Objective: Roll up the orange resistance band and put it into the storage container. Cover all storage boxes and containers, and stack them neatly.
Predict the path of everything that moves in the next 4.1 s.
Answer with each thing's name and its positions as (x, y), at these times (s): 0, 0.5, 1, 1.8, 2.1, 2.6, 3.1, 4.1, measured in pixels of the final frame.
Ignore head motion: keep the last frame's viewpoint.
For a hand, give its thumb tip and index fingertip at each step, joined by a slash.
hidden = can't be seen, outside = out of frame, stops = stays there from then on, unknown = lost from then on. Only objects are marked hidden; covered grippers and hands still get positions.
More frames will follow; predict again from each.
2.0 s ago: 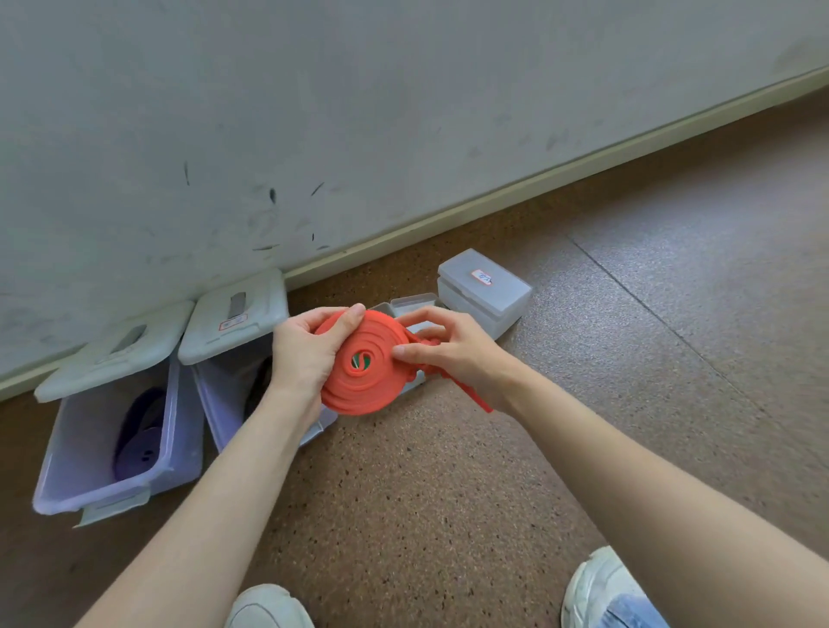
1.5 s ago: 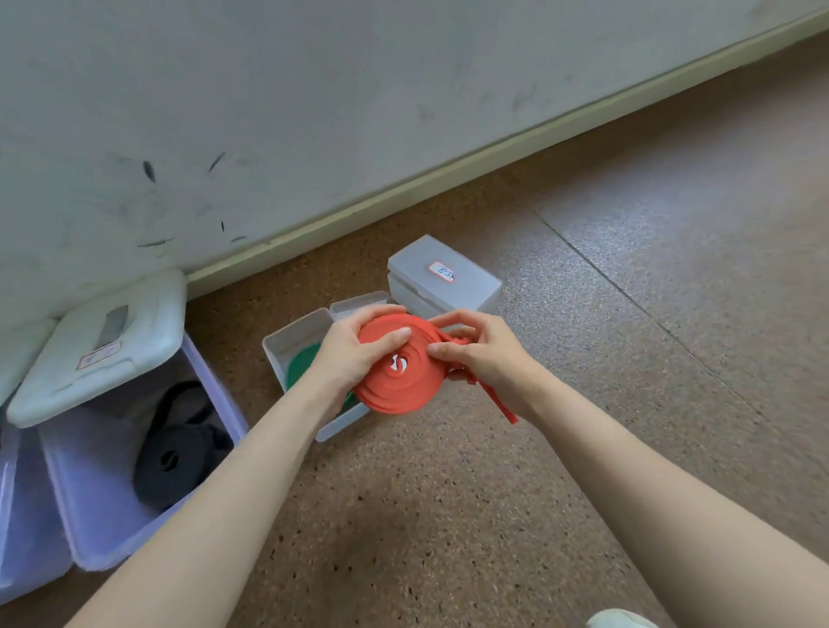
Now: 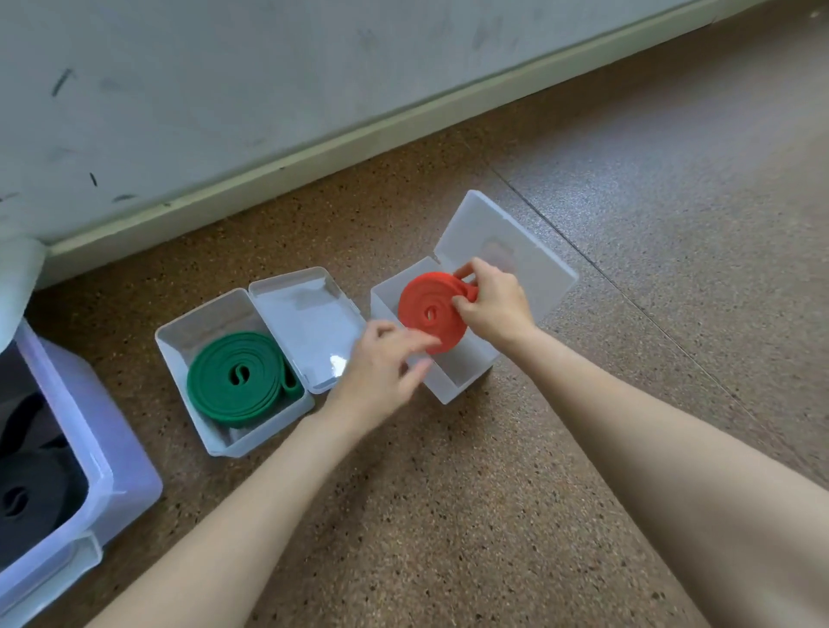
orange resistance band: (433, 312) (424, 333) (417, 334) (429, 339) (429, 341) (439, 342) (434, 344) hidden
clear hinged box with red-bordered label: (259, 359) (259, 359) (259, 359) (259, 359) (259, 359) (259, 359) (259, 359) (246, 375)
left hand: (425, 350)/(436, 327) (407, 315)/(415, 308) (396, 317)/(404, 315) (419, 318)/(432, 291) (418, 323)/(436, 294) (418, 313)/(422, 276) (375, 339)/(370, 309) (375, 352)/(373, 346)
right hand: (455, 296)/(454, 279) (432, 330)/(430, 304) (454, 333)/(442, 323) (444, 323)/(455, 313) (453, 344)/(465, 333) (473, 340)/(475, 328) (506, 303)/(500, 268) (420, 380)/(412, 354)

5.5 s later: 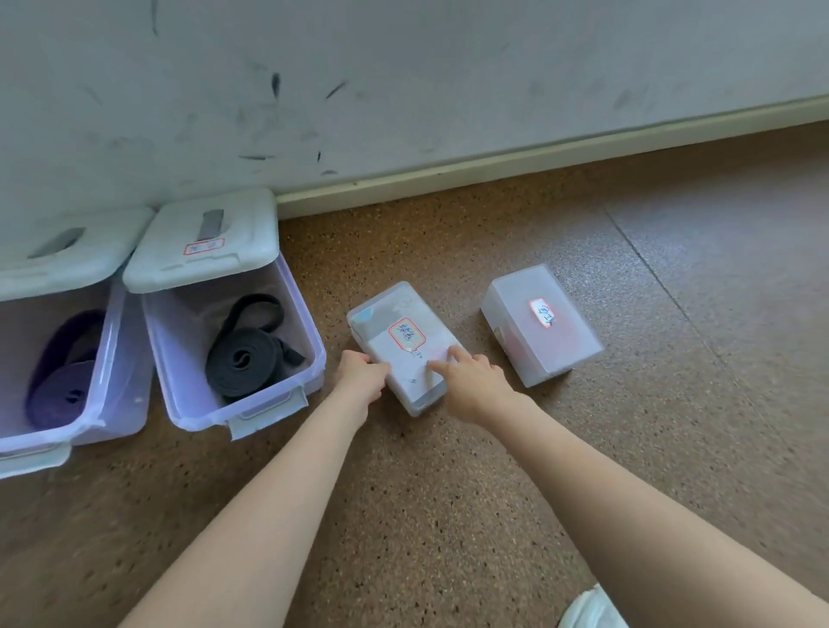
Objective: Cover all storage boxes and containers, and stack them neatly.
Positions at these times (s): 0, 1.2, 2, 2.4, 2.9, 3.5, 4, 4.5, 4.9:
translucent purple storage bin: (236, 347) (236, 347) (308, 400) (294, 396) (288, 388) (288, 388) (288, 388) (270, 350) (276, 295)
white bin lid with gray handle: (205, 238) (270, 307) (299, 355) (290, 355) (284, 355) (292, 366) (292, 367) (255, 324) (251, 245)
left hand: (384, 364)/(370, 354) (130, 345)/(118, 351) (203, 402)/(170, 360) (216, 420)/(189, 357) (236, 441)/(210, 383) (242, 350)/(228, 304) (241, 349)/(226, 305) (124, 393)/(106, 344) outside
right hand: (450, 394)/(424, 360) (289, 308)/(318, 289) (310, 384)/(330, 370) (300, 406)/(299, 337) (293, 460)/(259, 389) (249, 286)/(267, 247) (244, 278)/(254, 256) (249, 426)/(201, 348) (124, 301)/(142, 244)

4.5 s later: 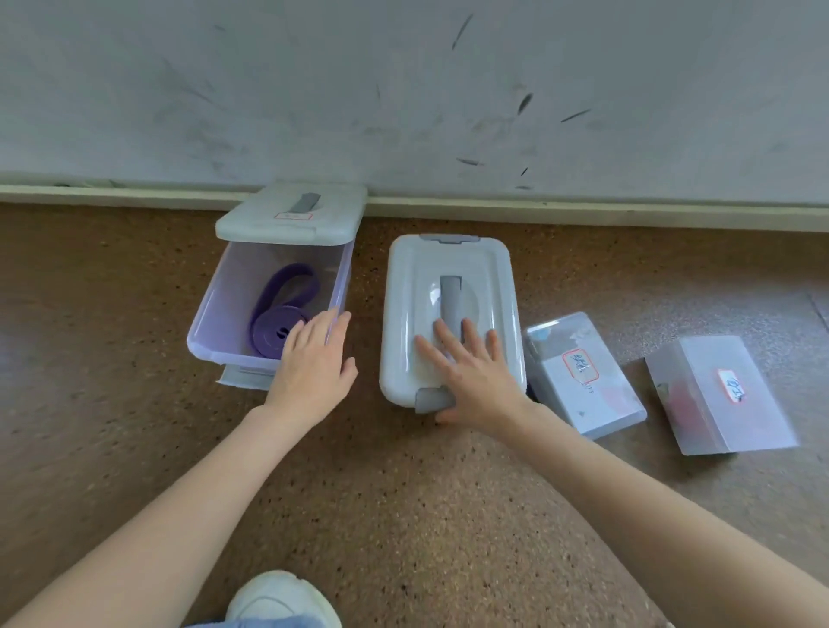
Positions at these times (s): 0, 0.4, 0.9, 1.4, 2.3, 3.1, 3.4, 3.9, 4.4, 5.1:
translucent purple storage bin: (452, 343) (457, 299) stops
white bin lid with gray handle: (451, 317) (461, 244) stops
translucent purple storage bin: (269, 307) (269, 307) (269, 307) (269, 307) (269, 307) (269, 307) (269, 307) (269, 307) (269, 307) (431, 287)
white bin lid with gray handle: (295, 211) (295, 211) (267, 230) (264, 266) (273, 282) (346, 393) (345, 393) (353, 392) (345, 392) (428, 213)
left hand: (352, 349)/(345, 304) (283, 262)/(271, 227) (186, 252)/(177, 246) (197, 293)/(193, 284) (210, 313)/(205, 293) (331, 458)/(332, 379) (327, 457)/(333, 383) (336, 395)/(312, 339) (329, 398)/(295, 339) (354, 247)/(294, 193)
right hand: (434, 408)/(417, 328) (361, 269)/(383, 224) (302, 306)/(328, 267) (275, 305)/(293, 291) (307, 315)/(327, 271) (384, 507)/(357, 410) (385, 491)/(358, 409) (309, 329)/(325, 274) (334, 346)/(349, 295) (501, 283)/(511, 277)

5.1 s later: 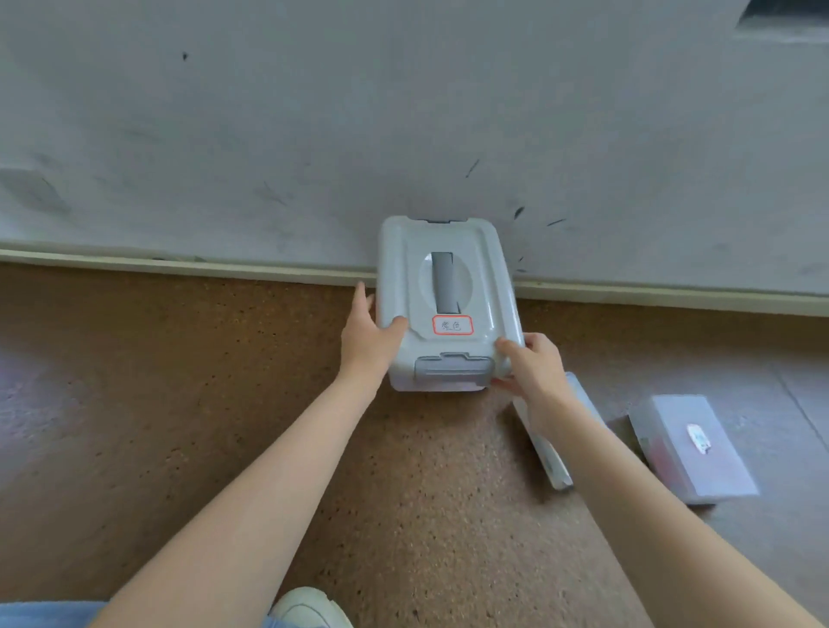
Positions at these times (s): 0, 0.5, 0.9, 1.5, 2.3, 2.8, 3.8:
small frosted box with white label: (690, 448) (690, 448) (690, 448) (690, 448) (690, 448) (660, 449) (496, 197)
clear hinged box with red-bordered label: (554, 438) (554, 438) (565, 424) (609, 306) (504, 231) stops
translucent purple storage bin: (447, 343) (485, 298) stops
white bin lid with gray handle: (447, 293) (494, 251) (497, 265) stops
left hand: (397, 313)/(358, 277) (448, 304)/(435, 292) (538, 430)/(519, 410) (581, 354)/(572, 305) (525, 336)/(529, 319) (602, 447)/(603, 434) (481, 198)/(474, 192)
right hand: (497, 341)/(505, 338) (534, 295)/(538, 301) (580, 443)/(608, 430) (630, 342)/(639, 314) (598, 321)/(587, 308) (663, 479)/(716, 443) (552, 217)/(559, 177)

